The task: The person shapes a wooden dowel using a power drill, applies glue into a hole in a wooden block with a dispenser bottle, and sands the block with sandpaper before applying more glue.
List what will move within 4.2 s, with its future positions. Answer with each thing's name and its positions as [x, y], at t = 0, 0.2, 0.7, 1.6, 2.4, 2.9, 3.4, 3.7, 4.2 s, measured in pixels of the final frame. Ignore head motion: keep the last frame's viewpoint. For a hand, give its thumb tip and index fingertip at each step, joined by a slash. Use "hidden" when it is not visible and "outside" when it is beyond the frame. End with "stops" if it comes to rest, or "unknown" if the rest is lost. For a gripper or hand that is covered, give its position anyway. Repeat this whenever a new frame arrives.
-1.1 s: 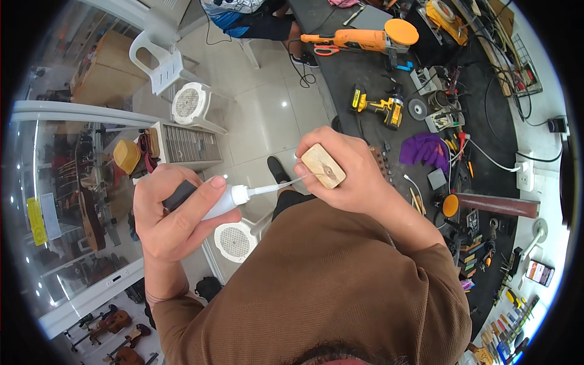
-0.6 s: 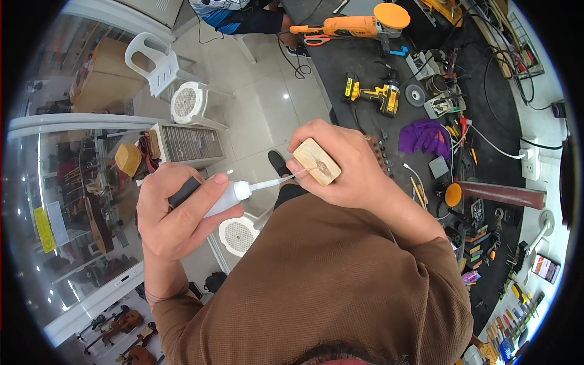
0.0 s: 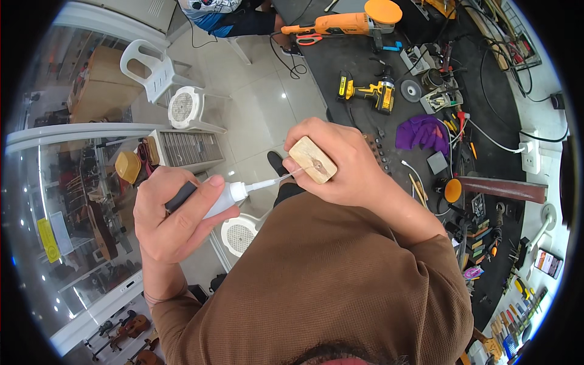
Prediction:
small dark sandpaper piece: [180, 197] [182, 196] [184, 197] [186, 197] [186, 196] [188, 195] [188, 193] stops

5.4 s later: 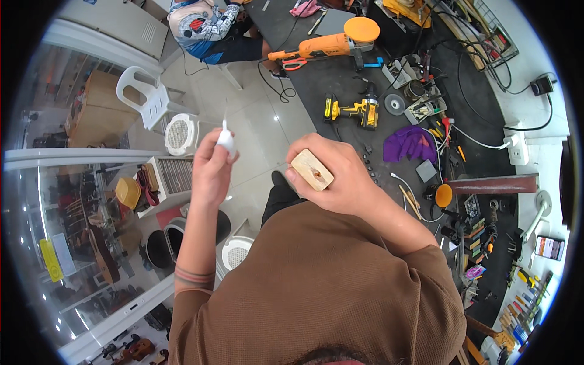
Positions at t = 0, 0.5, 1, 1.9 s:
white glue bottle with thin nozzle: [225, 142] [311, 77] [340, 87] [341, 84]
wooden block with a hole: [312, 170] [332, 126] [336, 93] [324, 81]
left hand: [221, 145]/[227, 132] [312, 83]/[312, 74] [339, 93]/[343, 86] [317, 80]/[327, 76]
right hand: [289, 175]/[293, 159] [310, 122]/[317, 112] [317, 85]/[328, 77] [304, 73]/[313, 67]

